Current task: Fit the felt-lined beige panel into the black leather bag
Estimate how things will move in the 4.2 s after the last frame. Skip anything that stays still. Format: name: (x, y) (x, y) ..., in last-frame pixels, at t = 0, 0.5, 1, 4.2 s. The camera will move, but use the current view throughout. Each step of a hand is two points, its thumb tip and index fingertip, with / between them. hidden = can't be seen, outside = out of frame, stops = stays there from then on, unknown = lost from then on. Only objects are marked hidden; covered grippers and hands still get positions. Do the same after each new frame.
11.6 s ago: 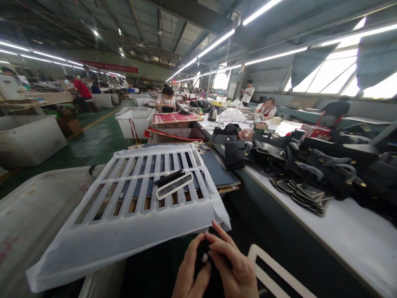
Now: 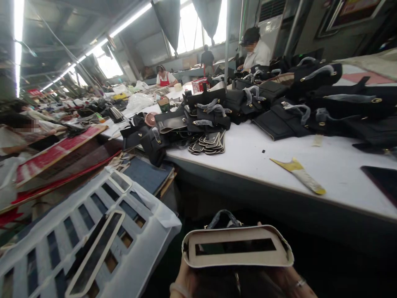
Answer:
black leather bag: (236, 267) (233, 261) (232, 265) (222, 262)
slotted beige frame: (236, 248) (232, 247) (227, 244) (207, 246)
right hand: (260, 233)/(257, 235) (277, 242)/(277, 258) (277, 243)/(287, 268) unknown

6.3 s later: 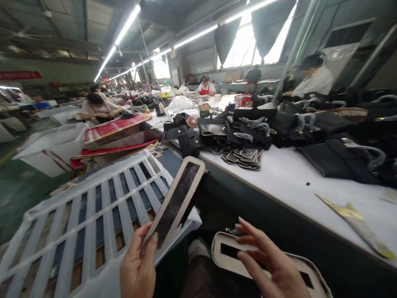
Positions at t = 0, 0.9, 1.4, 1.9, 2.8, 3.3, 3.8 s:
black leather bag: (264, 272) (264, 272) (264, 272) (264, 272) (254, 283) (252, 284) (250, 285)
felt-lined beige panel: (175, 203) (276, 223) (282, 226) (286, 226) (259, 244) (249, 263) (248, 258)
slotted beige frame: (267, 265) (267, 265) (267, 265) (267, 265) (248, 264) hidden hidden
left hand: (154, 233)/(151, 225) (206, 240)/(198, 215) (234, 231)/(215, 199) (237, 234)/(231, 234) (219, 241)/(218, 236) unknown
right hand: (245, 251)/(242, 218) (285, 246)/(293, 211) (284, 247)/(300, 214) (284, 249)/(300, 216) (278, 271)/(274, 231) outside/(253, 256) (273, 293)/(250, 250)

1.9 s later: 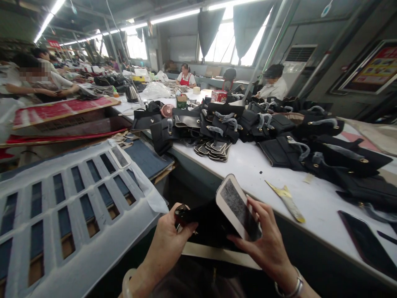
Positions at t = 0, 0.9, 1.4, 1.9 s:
black leather bag: (217, 269) (208, 259) stops
felt-lined beige panel: (237, 209) (216, 227) (206, 244) (205, 240)
slotted beige frame: (218, 252) (203, 246) hidden hidden
left hand: (196, 221)/(191, 221) (181, 229)/(181, 225) unknown
right hand: (233, 228)/(248, 198) (228, 247)/(228, 214) (229, 273)/(209, 238) (222, 266)/(208, 232)

